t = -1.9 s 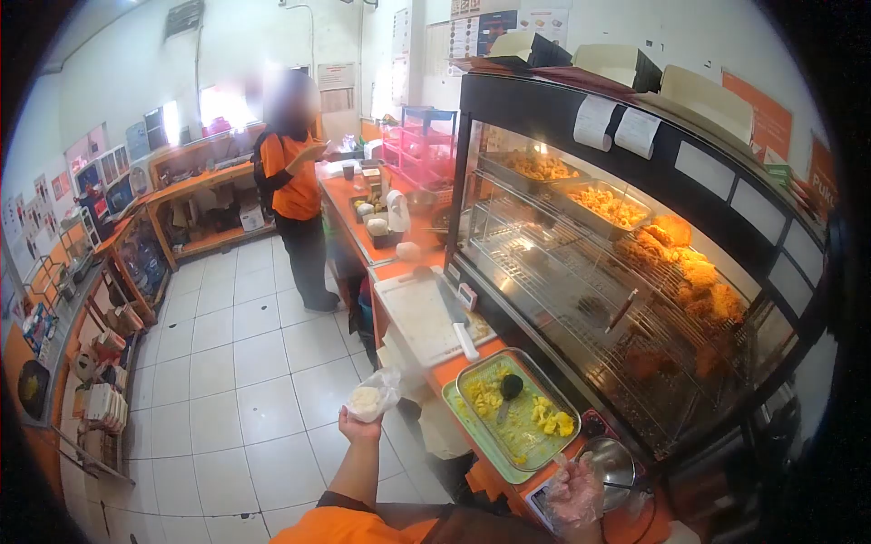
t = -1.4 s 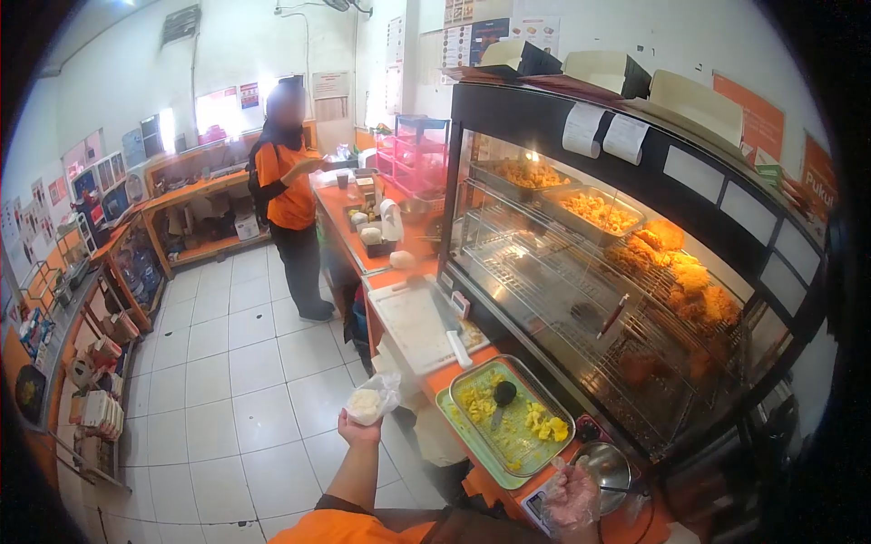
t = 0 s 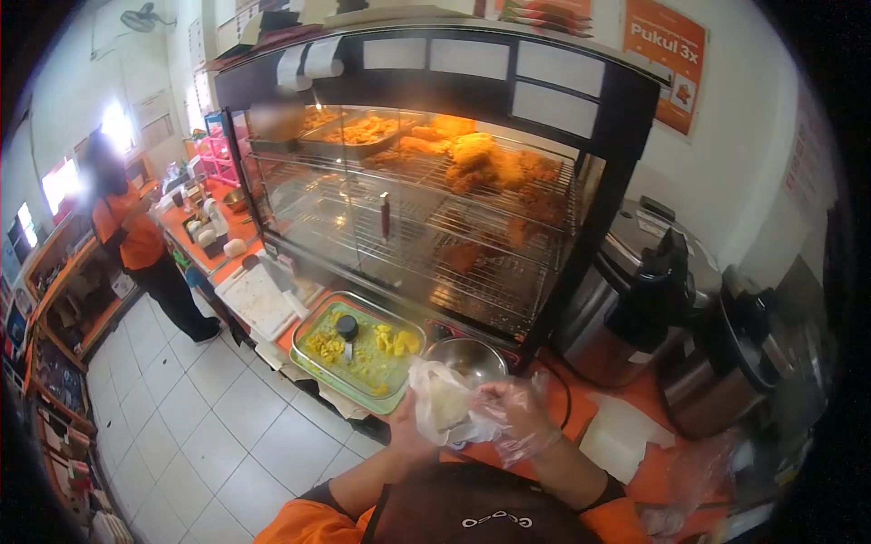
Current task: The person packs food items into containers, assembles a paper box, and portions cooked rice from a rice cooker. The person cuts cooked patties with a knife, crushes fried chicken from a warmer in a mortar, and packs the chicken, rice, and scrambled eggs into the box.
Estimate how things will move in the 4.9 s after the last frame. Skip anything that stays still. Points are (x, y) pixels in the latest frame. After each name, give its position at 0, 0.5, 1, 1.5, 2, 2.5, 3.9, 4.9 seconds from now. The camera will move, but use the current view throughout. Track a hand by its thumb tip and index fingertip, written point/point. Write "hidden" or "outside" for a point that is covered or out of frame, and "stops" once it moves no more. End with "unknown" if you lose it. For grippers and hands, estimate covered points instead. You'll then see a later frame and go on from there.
paper-wrapped rice portion: (445, 403) (469, 401) (475, 393) (480, 387) (473, 395) (492, 412) (566, 423) (646, 484)
left hand: (407, 388)/(441, 376) (453, 392)/(475, 385) (452, 383)/(442, 363) (479, 406)/(462, 367) (483, 401)/(458, 367) (493, 436)/(493, 375) (596, 436)/(596, 413) (711, 393)/(717, 381)
right hand: (472, 403)/(471, 397) (483, 428)/(491, 390) (477, 416)/(486, 373) (491, 398)/(488, 368) (483, 416)/(478, 382) (515, 423)/(502, 389) (579, 449)/(590, 435) (682, 462)/(686, 459)

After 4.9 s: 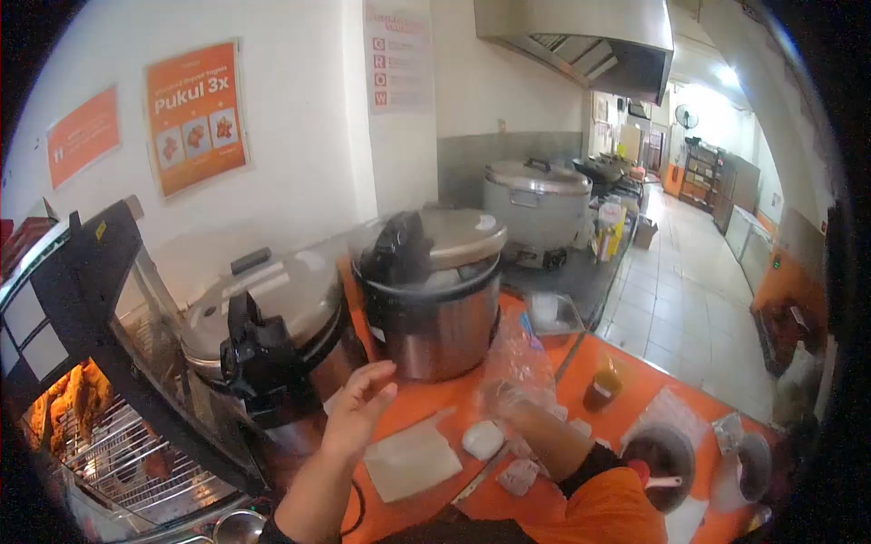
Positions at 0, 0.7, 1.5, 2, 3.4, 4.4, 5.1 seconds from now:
paper-wrapped rice portion: hidden hidden (422, 275) (456, 307) (267, 537) (278, 532) (293, 538)
steel rice cooker lid with black handle: (433, 237) (433, 237) (428, 218) (429, 229) (402, 251) stops
left hand: (395, 393)/(393, 374) (391, 282)/(398, 274) (410, 244)/(427, 225) (414, 273)/(426, 255) outside/(254, 532) outside/(256, 524) outside/(272, 525)
right hand: (485, 400)/(485, 393) (450, 278)/(454, 279) (428, 285)/(433, 264) (468, 319)/(455, 282) outside/(259, 526) (302, 540)/(285, 509) (308, 531)/(311, 527)

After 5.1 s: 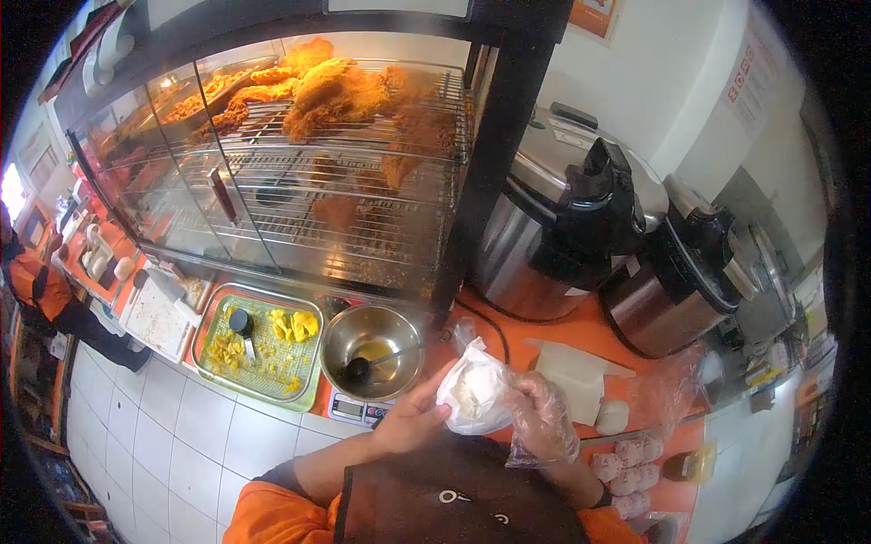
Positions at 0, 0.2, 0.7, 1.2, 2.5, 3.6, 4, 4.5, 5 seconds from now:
paper-wrapped rice portion: (475, 392) (475, 395) (459, 381) (452, 382) (446, 376) (463, 403) (482, 389) (491, 375) (559, 406)
left hand: (452, 408)/(457, 361) (453, 411)/(458, 362) (451, 389)/(449, 346) (411, 365)/(464, 354) (435, 372)/(444, 352) (451, 379)/(460, 372) (466, 388)/(474, 375) (478, 378)/(477, 367) (566, 397)/(568, 393)
right hand: (507, 396)/(509, 393) (511, 400)/(512, 397) (476, 405)/(489, 389) (474, 390)/(486, 363) (444, 417)/(452, 364) (458, 434)/(469, 389) (470, 420)/(472, 380) (511, 405)/(540, 367) (557, 409)/(552, 385)

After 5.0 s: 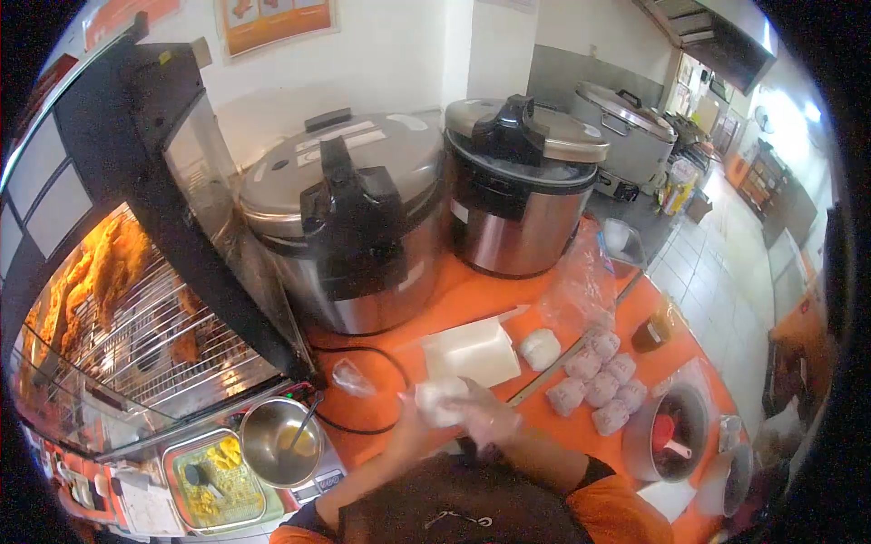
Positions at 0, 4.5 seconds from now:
right hand: (439, 406)/(428, 383) (59, 393)/(62, 383)

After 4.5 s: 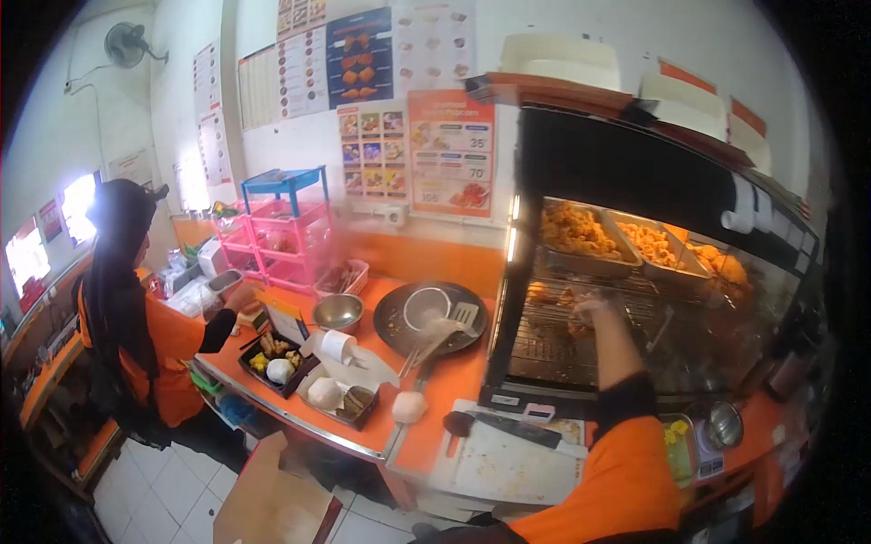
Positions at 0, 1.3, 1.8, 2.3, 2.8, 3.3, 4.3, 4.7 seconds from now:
paper-wrapped rice portion: (295, 524) (236, 431) (225, 409) (223, 396) (221, 393) (231, 392) stops
paper takeaway box: (279, 503) (225, 427) (214, 409) (218, 392) stops
fried chicken piece: (581, 324) (391, 318) stops
dark stone pestle: hidden hidden hidden hidden hidden (397, 263) (395, 319) (389, 312)
left hand: outside/(270, 541) (212, 471)/(218, 460) (209, 449)/(215, 439) (208, 430)/(211, 422) (209, 424)/(212, 418) (211, 422)/(213, 417) (208, 433)/(214, 423) (208, 434)/(215, 423)
right hand: (578, 298)/(584, 294) (443, 298)/(452, 291) (440, 308)/(439, 294) (449, 304)/(457, 297) (410, 291)/(412, 285) (397, 251)/(399, 252) (396, 295)/(397, 297) (390, 293)/(391, 293)

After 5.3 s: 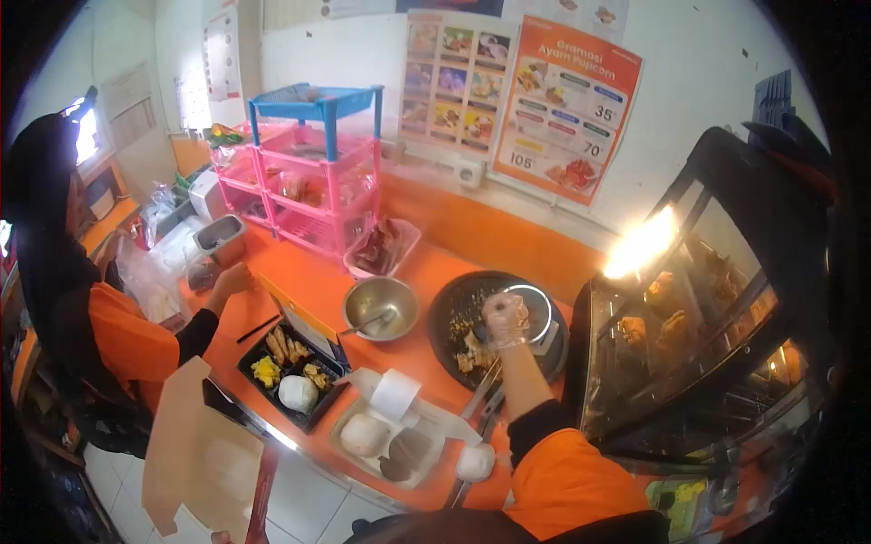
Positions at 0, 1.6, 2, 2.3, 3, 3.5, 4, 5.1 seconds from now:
paper-wrapped rice portion: (225, 483) hidden hidden (329, 521) (400, 540) outside (514, 529) (514, 536)
paper takeaway box: (212, 465) (210, 474) (260, 522) (306, 511) (366, 510) (438, 527) (523, 512) (527, 517)
fried chicken piece: (474, 352) hidden (510, 339) (429, 485) (458, 511) (466, 519) (548, 509) (549, 517)
black scoop with metal handle: (666, 503) (666, 503) (666, 503) (666, 503) (666, 503) (666, 503) (666, 503) (679, 480)
left hand: (222, 531)/(219, 503) outside/(257, 524) outside outside/(302, 530) outside/(345, 523) outside outside/(479, 542) outside/(479, 543)
right hand: (489, 295)/(488, 297) (482, 366)/(480, 360) (500, 328)/(496, 322) (420, 499)/(409, 458) (381, 532)/(364, 519) outside (667, 513)/(677, 494) (669, 490)/(682, 477)

